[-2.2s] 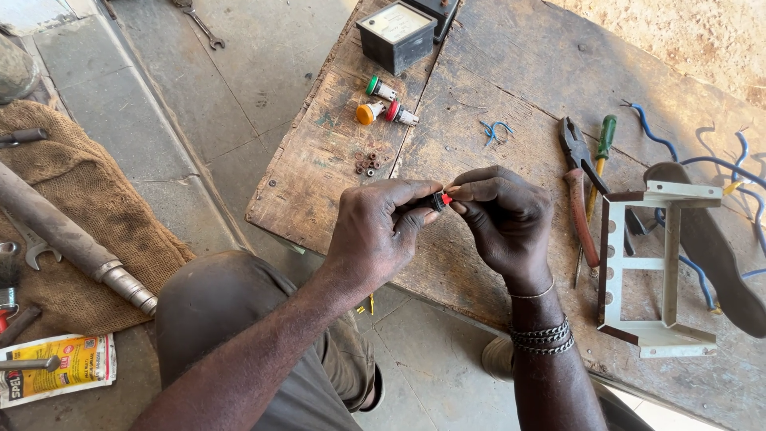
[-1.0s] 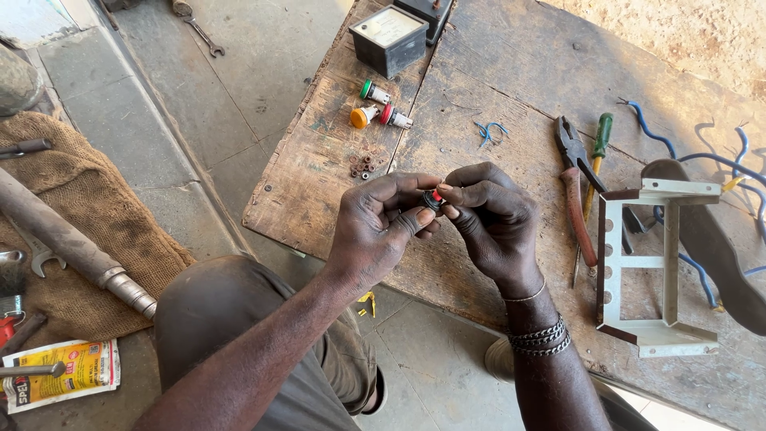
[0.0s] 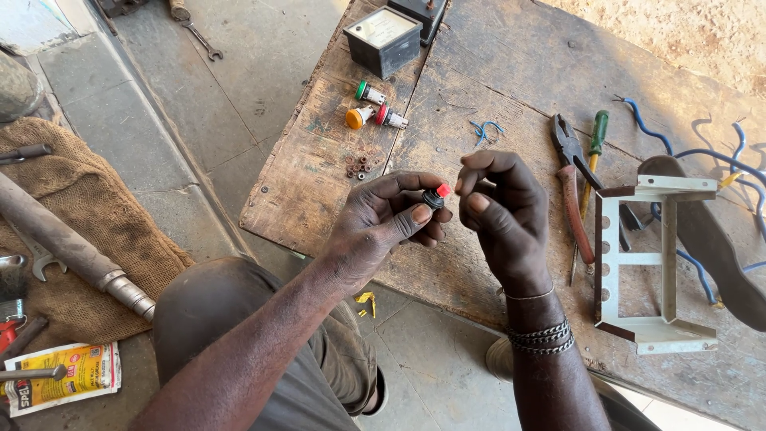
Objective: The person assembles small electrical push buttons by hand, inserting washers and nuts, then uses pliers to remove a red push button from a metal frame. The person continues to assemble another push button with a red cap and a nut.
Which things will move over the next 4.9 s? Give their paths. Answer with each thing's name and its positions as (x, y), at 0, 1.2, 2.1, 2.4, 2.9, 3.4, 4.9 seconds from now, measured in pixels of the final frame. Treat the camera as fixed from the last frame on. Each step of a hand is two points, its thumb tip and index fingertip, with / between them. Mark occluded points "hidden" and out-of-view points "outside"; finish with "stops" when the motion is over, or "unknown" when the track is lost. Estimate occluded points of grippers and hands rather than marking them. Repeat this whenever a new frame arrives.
black push button body: (432, 199) (434, 200) (435, 200) (436, 201) (437, 205) (421, 209) (390, 174)
small red button cap: (443, 189) (446, 193) (447, 193) (449, 194) (447, 198) (433, 206) hidden
black collar nut: hidden (463, 193) (470, 191) (463, 192) (460, 196) (445, 206) hidden
left hand: (428, 209)/(441, 184) (431, 211)/(442, 185) (431, 213)/(443, 184) (434, 214)/(445, 185) (437, 217)/(447, 192) (431, 219)/(430, 203) (407, 179)/(401, 165)
right hand: (476, 199)/(471, 165) (467, 204)/(470, 181) (468, 209)/(473, 180) (462, 209)/(469, 183) (460, 211)/(465, 188) (447, 219)/(449, 199) (430, 227)/(425, 215)

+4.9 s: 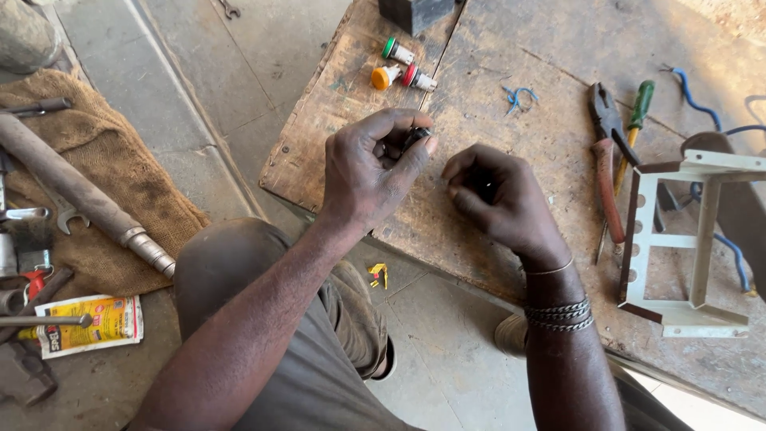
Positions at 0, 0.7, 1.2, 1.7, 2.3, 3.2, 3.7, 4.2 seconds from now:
black push button body: (415, 136) (403, 188) hidden hidden (549, 192) (482, 191) (498, 208) (500, 217)
small red button cap: hidden outside outside (584, 430) (627, 307) (500, 193) stops
black collar nut: hidden hidden hidden hidden hidden (538, 206) (525, 213) (521, 221)
left hand: (433, 142)/(427, 128) (400, 229)/(385, 242) unknown
right hand: (453, 195)/(449, 182) outside outside outside (641, 331)/(649, 314) (545, 219)/(548, 196) (526, 231)/(537, 207) (525, 236)/(533, 213)

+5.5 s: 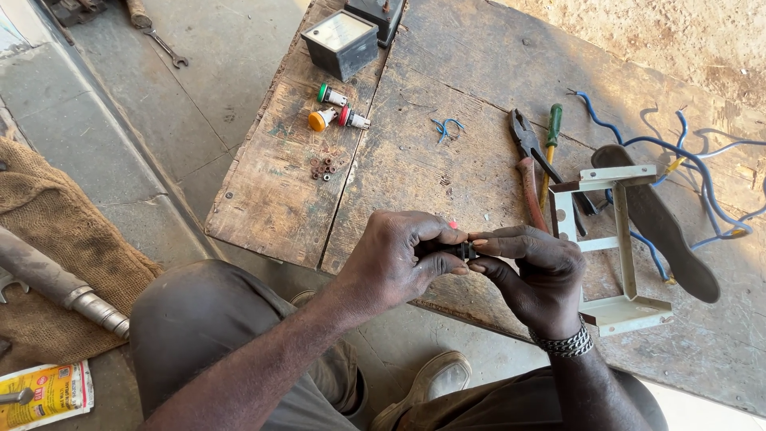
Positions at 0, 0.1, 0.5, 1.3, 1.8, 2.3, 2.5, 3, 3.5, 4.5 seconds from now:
black push button body: (452, 250) (451, 252) (459, 254) (459, 250) (472, 260) (456, 251) (453, 253) (454, 251) (459, 246) (470, 253)
left hand: (466, 269)/(462, 243) (465, 272)/(459, 246) (459, 268)/(461, 250) (460, 251)/(461, 244) (464, 265)/(465, 252) (456, 250)/(459, 239) (451, 244)/(451, 249) (453, 238)/(455, 251) (463, 251)/(459, 244) (469, 255)/(468, 248)
right hand: (475, 265)/(481, 248) (474, 264)/(478, 249) (469, 262)/(475, 247) (468, 260)/(479, 252) (487, 246)/(480, 249) (467, 259)/(474, 245) (466, 262)/(470, 253) (476, 261)/(471, 252) (475, 247)/(470, 251) (485, 257)/(478, 260)

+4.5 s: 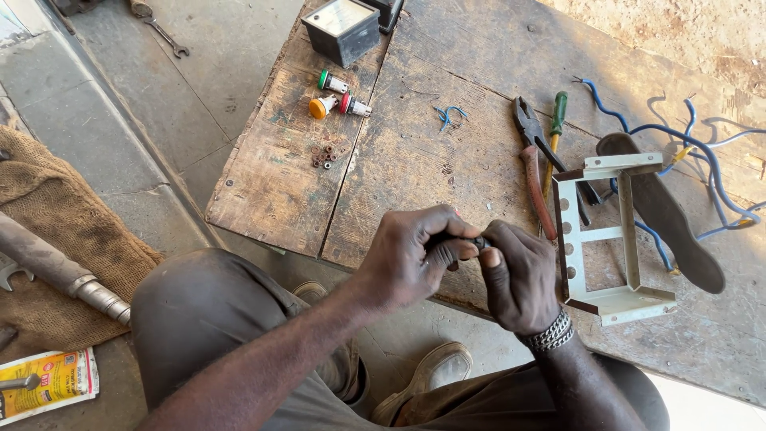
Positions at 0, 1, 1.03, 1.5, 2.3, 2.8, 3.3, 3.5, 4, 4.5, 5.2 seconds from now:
black push button body: (472, 242) (472, 238) (469, 237) (455, 235) (457, 232) (464, 239) (462, 241) (463, 238) (470, 239) (472, 248) (424, 179)
black collar nut: (481, 243) (481, 240) (478, 239) (462, 236) (466, 234) (473, 240) (470, 242) (472, 239) (478, 241) (485, 251) (435, 178)
left hand: (470, 244)/(469, 236) (468, 230)/(470, 233) (465, 226)/(470, 232) (445, 208)/(466, 231) (449, 213)/(464, 233) (458, 220)/(468, 238) (453, 221)/(470, 236) (453, 222)/(466, 231) (472, 238)/(460, 242) (478, 253)/(466, 251) (424, 190)/(430, 167)
right hand: (486, 245)/(480, 249) (481, 256)/(484, 257) (482, 258)/(486, 257) (476, 224)/(479, 215) (464, 245)/(482, 232) (465, 244)/(485, 238) (463, 253)/(494, 230) (464, 250)/(486, 224) (466, 247)/(481, 229) (504, 237)/(476, 263) (463, 227)/(460, 213)

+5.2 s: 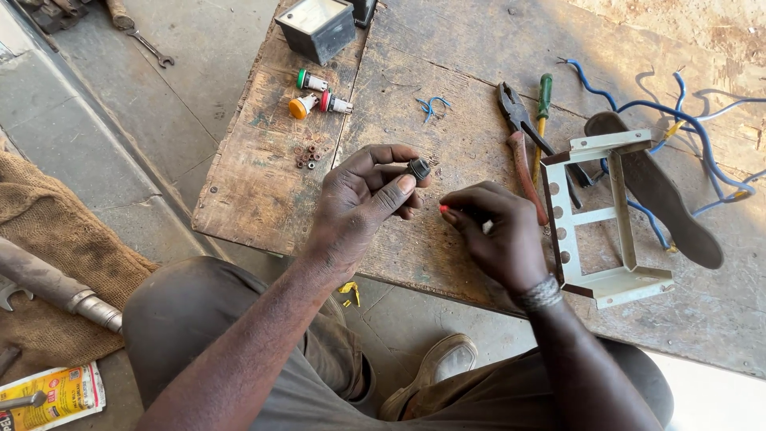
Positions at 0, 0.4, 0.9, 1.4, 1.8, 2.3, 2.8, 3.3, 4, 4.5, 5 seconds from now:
black push button body: (409, 171) (434, 209) (445, 225) (446, 229) (452, 242) (447, 254) (439, 259) (428, 260) (438, 230) stops
small red button cap: (444, 208) (496, 223) (477, 227) (473, 236) (467, 247) (459, 263) (450, 267) (440, 265) (459, 233) (497, 250) (501, 256)
black collar nut: (420, 169) (452, 210) (464, 227) (462, 233) (459, 245) (453, 258) (444, 263) (434, 262) (448, 230) stops
left hand: (410, 182)/(415, 158) (443, 228)/(445, 192) (449, 241)/(449, 214) (449, 242)/(451, 222) (448, 236)/(454, 237) (445, 250)/(448, 253) (442, 250)/(439, 257) (436, 243)/(434, 256) (435, 231)/(444, 223) (436, 246)/(430, 220) (437, 246)/(433, 231)
right hand: (454, 217)/(450, 203) (503, 234)/(499, 219) (479, 238)/(485, 224) (471, 240)/(480, 234) (472, 252)/(474, 241) (460, 270)/(462, 252) (445, 271)/(455, 253) (436, 265)/(446, 252) (463, 239)/(471, 229) (463, 249)/(473, 227) (452, 248)/(467, 232)

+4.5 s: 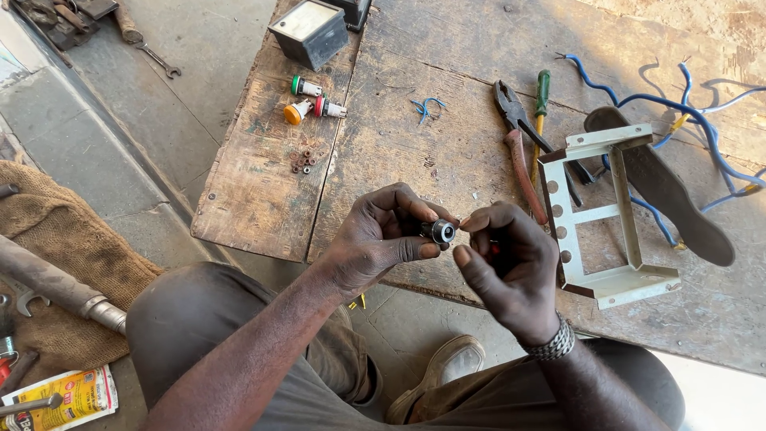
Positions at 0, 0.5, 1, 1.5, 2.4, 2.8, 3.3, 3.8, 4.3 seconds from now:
black push button body: (431, 230) (434, 234) (441, 239) (429, 239) (442, 246) (430, 235) (426, 228) (433, 224) (441, 230)
small red button cap: (494, 250) (498, 256) (501, 262) (510, 262) (505, 245) (503, 239) (488, 232) (473, 225) (456, 231)
black collar nut: (444, 232) (445, 234) (450, 241) (448, 249) (451, 247) (438, 238) (434, 230) (440, 226) (449, 230)
left hand: (432, 248)/(426, 221) (434, 247)/(429, 233) (434, 246)/(428, 234) (438, 257)/(435, 233) (449, 254)/(434, 256) (440, 245)/(420, 242) (431, 235)/(413, 232) (439, 233)/(430, 228) (448, 237)/(436, 230)
right hand: (460, 250)/(469, 227) (449, 249)/(462, 233) (456, 250)/(481, 230) (460, 262)/(480, 231) (448, 260)/(461, 246) (484, 246)/(480, 213) (464, 232)/(463, 223) (476, 237)/(472, 220) (461, 243)/(467, 228)

